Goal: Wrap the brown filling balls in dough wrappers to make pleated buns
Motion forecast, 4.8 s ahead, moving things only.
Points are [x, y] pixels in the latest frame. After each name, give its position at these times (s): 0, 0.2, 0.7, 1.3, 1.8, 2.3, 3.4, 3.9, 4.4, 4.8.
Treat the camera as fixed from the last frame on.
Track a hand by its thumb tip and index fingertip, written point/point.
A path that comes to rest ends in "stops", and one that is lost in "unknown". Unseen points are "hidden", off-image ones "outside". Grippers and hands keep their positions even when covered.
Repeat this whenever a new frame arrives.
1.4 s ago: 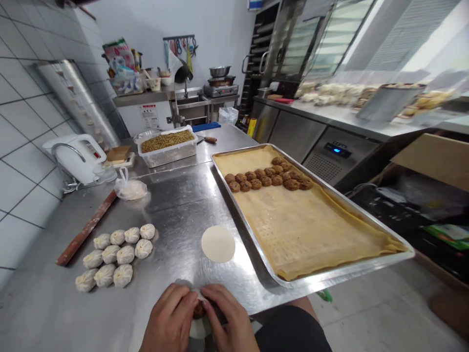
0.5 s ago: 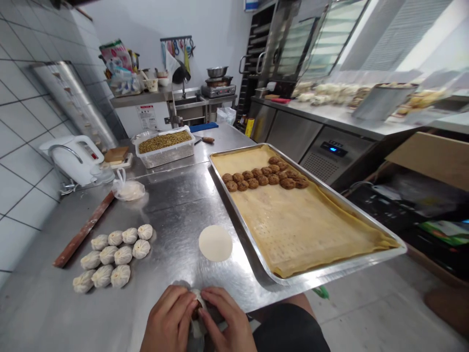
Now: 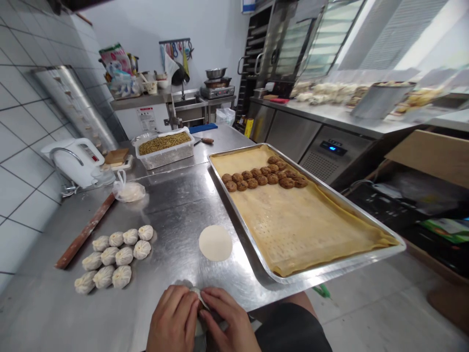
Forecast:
pleated dough bun: [199, 306] [199, 308] [197, 306] [198, 305] [199, 312] [199, 308] [202, 318] [213, 325] [217, 341] [219, 348]
left hand: [192, 301]/[200, 299] [192, 300]/[201, 298] [191, 304]/[201, 296] [191, 303]/[200, 299] [193, 304]/[202, 292] [193, 305]/[202, 298] [197, 308]/[207, 297] [202, 315]/[213, 309] [204, 336]/[218, 330] [205, 340]/[218, 334]
right hand: [204, 308]/[196, 296] [207, 304]/[198, 297] [202, 306]/[195, 298] [205, 298]/[199, 301] [205, 302]/[196, 297] [205, 309]/[197, 298] [207, 306]/[199, 306] [215, 287]/[197, 305] unknown

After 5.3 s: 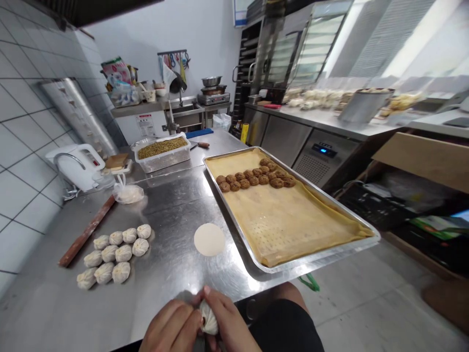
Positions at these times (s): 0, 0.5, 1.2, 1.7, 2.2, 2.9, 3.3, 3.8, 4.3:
pleated dough bun: [208, 319] [207, 317] [207, 314] [210, 307] [173, 285] [134, 267] stops
round dough wrapper: [210, 240] [210, 240] [210, 240] [210, 240] [210, 240] [191, 291] [189, 302] [187, 299] [187, 282]
round dough wrapper: hidden hidden hidden hidden hidden [187, 291] [186, 303] [185, 300] [182, 282]
left hand: [192, 318]/[204, 314] [195, 322]/[208, 315] [193, 319]/[207, 315] [183, 312]/[192, 312] [175, 291]/[170, 272] [179, 290]/[178, 276] [171, 279]/[179, 284] [171, 277]/[175, 279] [182, 284]/[187, 287]
right hand: [206, 282]/[191, 302] [204, 284]/[192, 309] [206, 282]/[200, 317] [211, 279]/[196, 290] [198, 266]/[197, 262] [183, 273]/[189, 277] [190, 273]/[189, 286] [193, 271]/[190, 279] [190, 288]/[186, 277]

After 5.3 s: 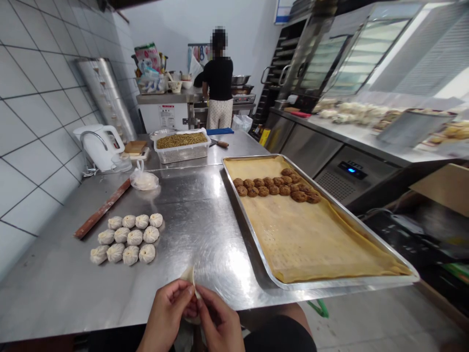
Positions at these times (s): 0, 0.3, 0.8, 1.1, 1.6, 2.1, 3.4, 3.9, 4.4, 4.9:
round dough wrapper: [193, 284] [193, 284] [195, 293] [195, 295] [196, 299] [197, 297] [201, 294] [198, 294] [201, 294] [225, 239]
round dough wrapper: [191, 284] [190, 284] [193, 294] [193, 294] [194, 297] [196, 298] [199, 296] [198, 296] [196, 296] [190, 298]
left hand: [197, 285]/[199, 293] [197, 289]/[200, 297] [201, 290]/[201, 301] [200, 296]/[202, 305] [199, 297]/[198, 308] [189, 287]/[192, 291] [196, 287]/[196, 280] [192, 283]/[192, 275] [195, 282]/[195, 280] [184, 281]/[187, 274]
right hand: [198, 300]/[194, 287] [199, 298]/[194, 288] [198, 290]/[196, 296] [200, 290]/[198, 300] [203, 292]/[200, 304] [209, 288]/[204, 296] [210, 283]/[206, 286] [213, 279]/[207, 284] [212, 268]/[209, 273] [206, 266]/[201, 265]

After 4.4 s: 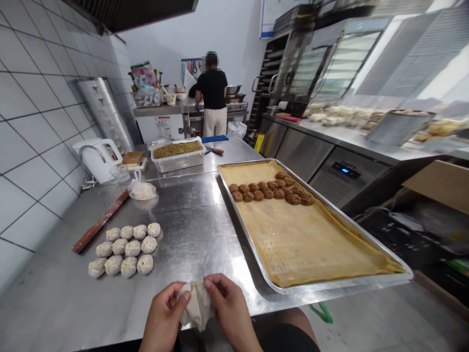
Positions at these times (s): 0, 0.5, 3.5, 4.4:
round dough wrapper: [199, 303] [222, 245] stops
brown filling ball: [293, 198] [293, 198] [240, 249] [197, 292]
left hand: [190, 289]/[191, 288] [179, 289]/[183, 282] [237, 258]/[239, 239] [197, 302]/[195, 282]
right hand: [207, 274]/[205, 280] [200, 273]/[196, 272] unknown

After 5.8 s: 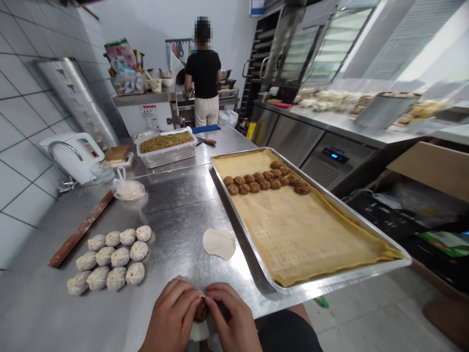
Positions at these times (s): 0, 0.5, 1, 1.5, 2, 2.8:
round dough wrapper: [200, 323] [202, 313] [202, 318] [202, 319] [200, 322] [199, 324]
right hand: [208, 296]/[202, 298] [209, 305]/[203, 297] [209, 295]/[204, 301] [211, 298]/[205, 302] [209, 303]/[200, 299] [205, 306]/[196, 299]

